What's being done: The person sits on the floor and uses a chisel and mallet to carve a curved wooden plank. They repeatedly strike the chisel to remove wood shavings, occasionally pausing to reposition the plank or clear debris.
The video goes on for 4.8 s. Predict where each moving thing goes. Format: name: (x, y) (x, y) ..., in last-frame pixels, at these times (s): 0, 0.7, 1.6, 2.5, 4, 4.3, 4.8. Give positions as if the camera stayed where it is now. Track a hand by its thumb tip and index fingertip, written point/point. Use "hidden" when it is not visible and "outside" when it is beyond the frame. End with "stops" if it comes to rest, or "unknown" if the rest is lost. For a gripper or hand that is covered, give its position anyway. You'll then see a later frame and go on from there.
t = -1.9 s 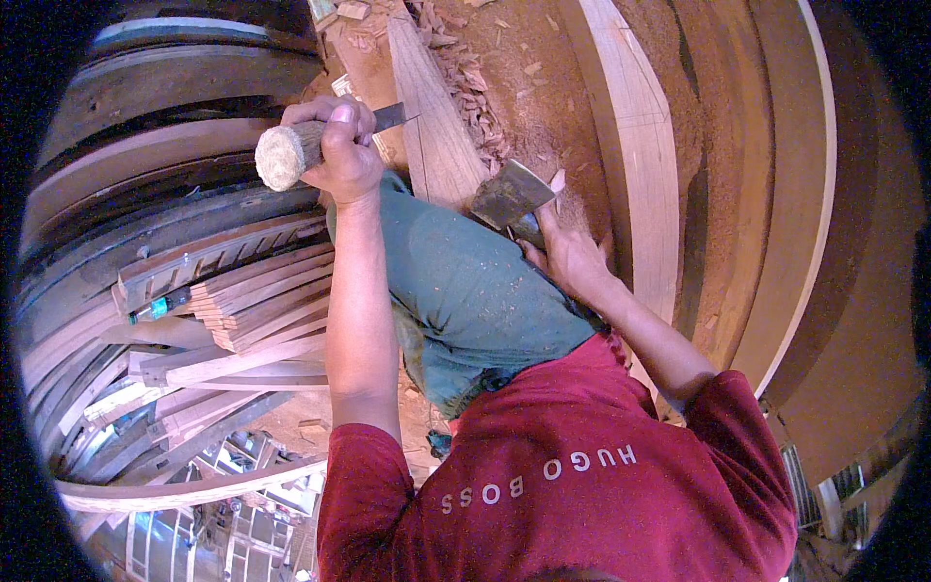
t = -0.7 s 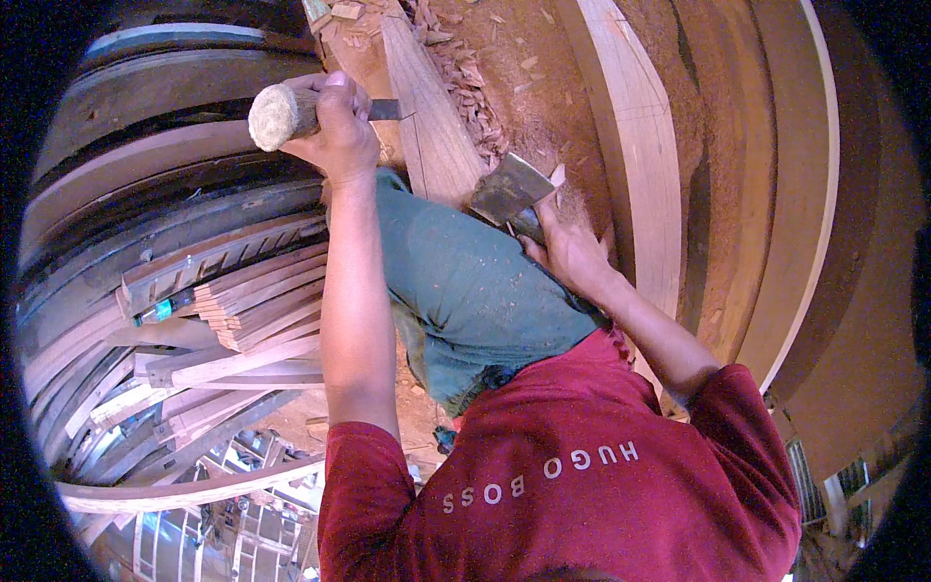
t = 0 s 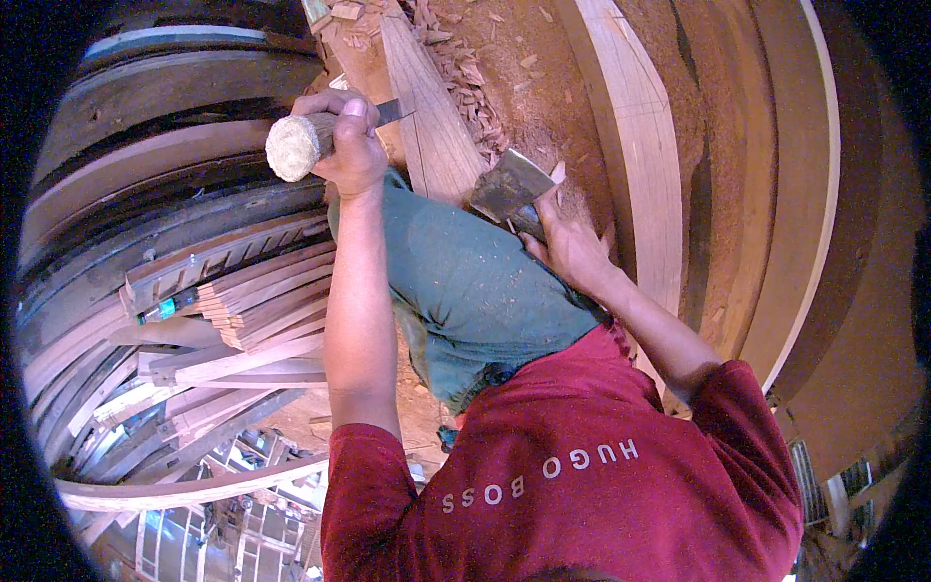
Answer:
wooden-handled chisel: (329, 132) (334, 126) (343, 134) (343, 115) (417, 88) (299, 120) (321, 128)
short-handled steel axe: (519, 198) (499, 213) (297, 266) (298, 253) (474, 46) (690, 57) (508, 179)
left hand: (354, 99)/(334, 102) (360, 97)/(345, 97) (372, 108)/(354, 108) (370, 91)/(358, 90) (455, 77)/(424, 55) (321, 86)/(311, 91) (340, 95)/(330, 102)
right hand: (525, 235)/(539, 196) (516, 246)/(523, 211) (426, 279)/(414, 234) (440, 279)/(423, 231) (513, 128)/(524, 72) (589, 131)/(615, 113) (513, 222)/(524, 192)

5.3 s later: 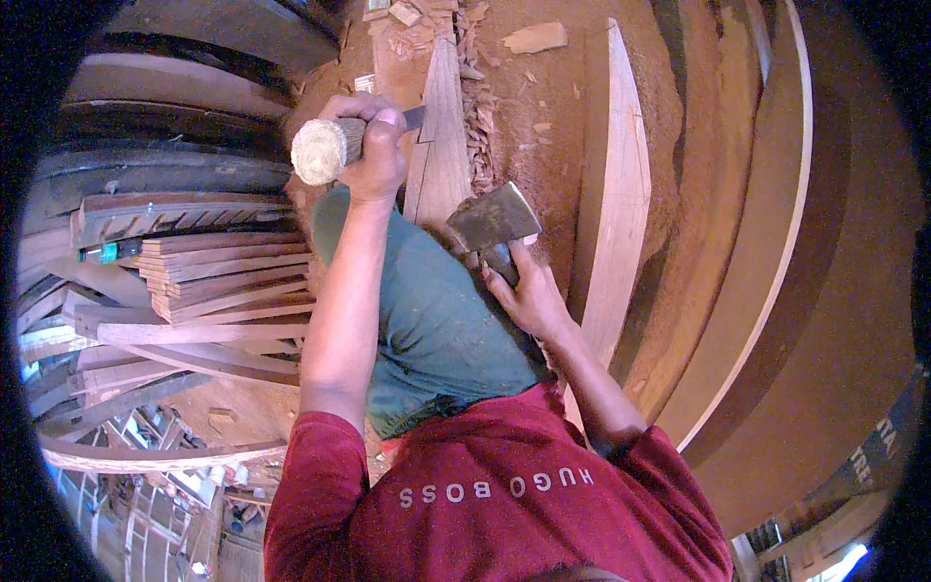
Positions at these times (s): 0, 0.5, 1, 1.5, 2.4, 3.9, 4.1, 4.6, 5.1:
wooden-handled chisel: (352, 138) (363, 115) (369, 92) (379, 82) (393, 67) (374, 77) (381, 54) (376, 66) (375, 57)
short-handled steel axe: (496, 231) (503, 228) (506, 222) (522, 188) (462, 48) (483, 219) stops
left hand: (389, 109)/(369, 113) (394, 90)/(380, 92) (403, 66)/(392, 71) (411, 61)/(404, 64) (432, 52)/(404, 33) (408, 53)/(390, 48) (417, 30)/(401, 31) (408, 43)/(392, 36) (407, 36)/(393, 30)
right hand: (490, 274)/(504, 243) (495, 272)/(508, 243) (499, 266)/(510, 241) (512, 238)/(529, 205) (504, 109)/(531, 22) (482, 264)/(495, 234) stops

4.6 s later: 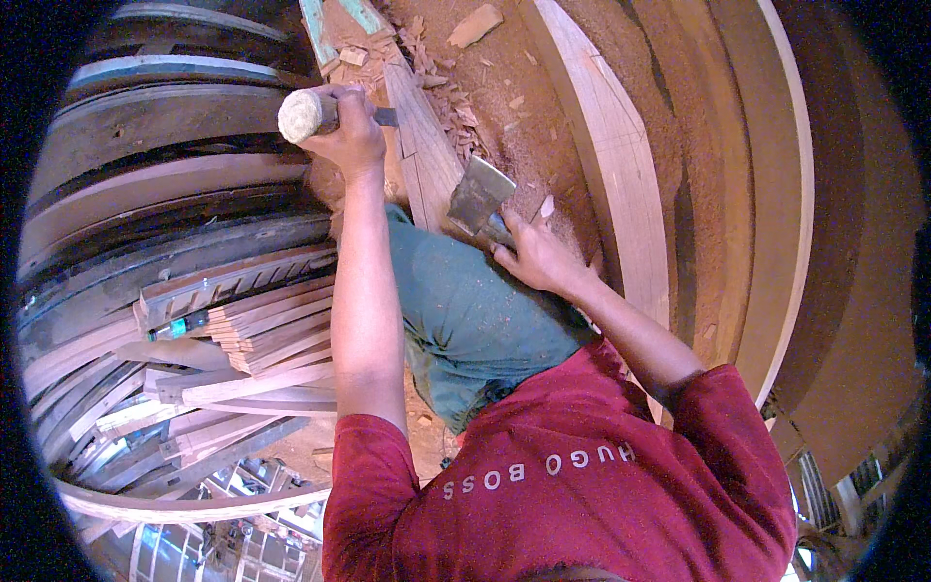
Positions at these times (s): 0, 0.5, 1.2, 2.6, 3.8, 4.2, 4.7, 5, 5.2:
wooden-handled chisel: (330, 115) (328, 108) (323, 108) (317, 120) (327, 90) (328, 79) (327, 81) (332, 76) (332, 75)
short-handled steel axe: (487, 207) (486, 206) hidden (485, 203) (486, 204) (486, 202) (485, 201) (479, 138) (480, 130)
left hand: (346, 87)/(331, 87) (344, 81)/(331, 82) (359, 63)/(348, 65) (334, 88)/(319, 95) (350, 58)/(332, 63) (351, 50)/(335, 55) (348, 51)/(335, 57) (351, 49)/(337, 53) (353, 49)/(342, 53)

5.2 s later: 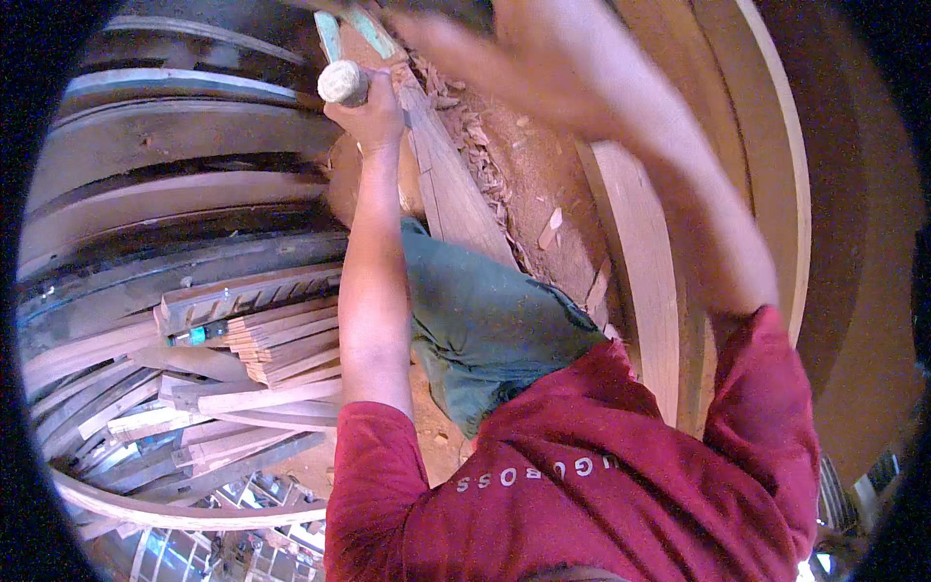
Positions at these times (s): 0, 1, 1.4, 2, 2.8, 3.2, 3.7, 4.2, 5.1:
wooden-handled chisel: (359, 90) (370, 136) (325, 131) (346, 119) (346, 76) (342, 88) (346, 82) (343, 79) (353, 83)
short-handled steel axe: (496, 144) (502, 91) (505, 222) (506, 222) (505, 219) (504, 218) (505, 217) (505, 215) outside
left hand: (379, 66)/(368, 70) (391, 107)/(382, 111) (345, 100)/(333, 110) (364, 86)/(356, 98) (370, 48)/(359, 57) (369, 54)/(350, 62) (371, 53)/(356, 55) (367, 52)/(350, 53) (367, 60)/(358, 63)
right hand: (417, 35)/outside (496, 154)/(507, 110) (512, 256)/(527, 236) (513, 255)/(526, 230) (513, 256)/(528, 231) (513, 255)/(528, 233) (512, 254)/(527, 233) (510, 253)/(527, 230) (427, 31)/outside

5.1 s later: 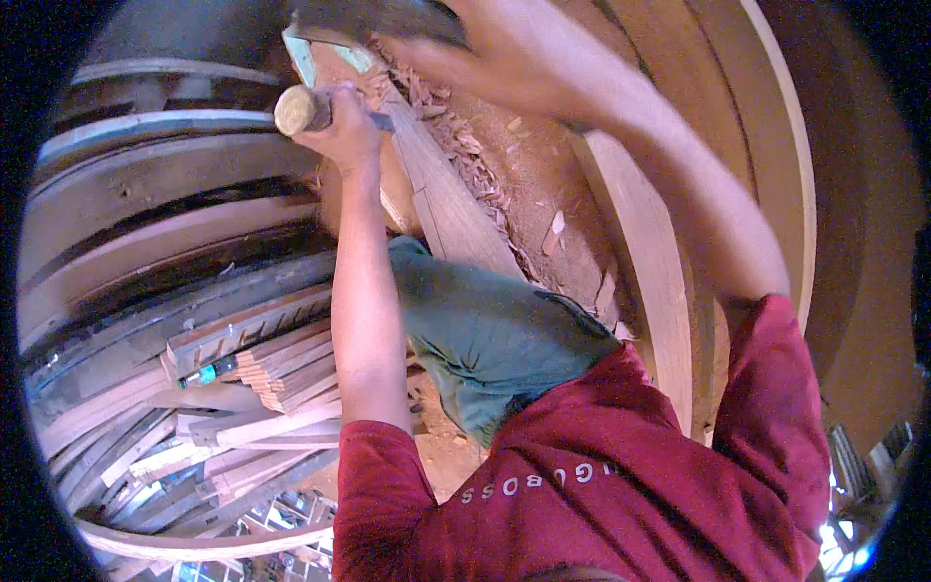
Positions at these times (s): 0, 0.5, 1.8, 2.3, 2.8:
wooden-handled chisel: (326, 113) hidden (328, 136) stops
short-handled steel axe: (386, 17) (293, 113) (490, 224) stops
left hand: (337, 87)/(329, 91) (356, 69)/(336, 76) (342, 104)/(333, 111) (347, 103)/(337, 112) (347, 98)/(336, 108)
right hand: (396, 60)/(396, 8) (363, 119)/(370, 76) (498, 258)/(515, 241) (498, 260)/(509, 232) (498, 261)/(508, 235)

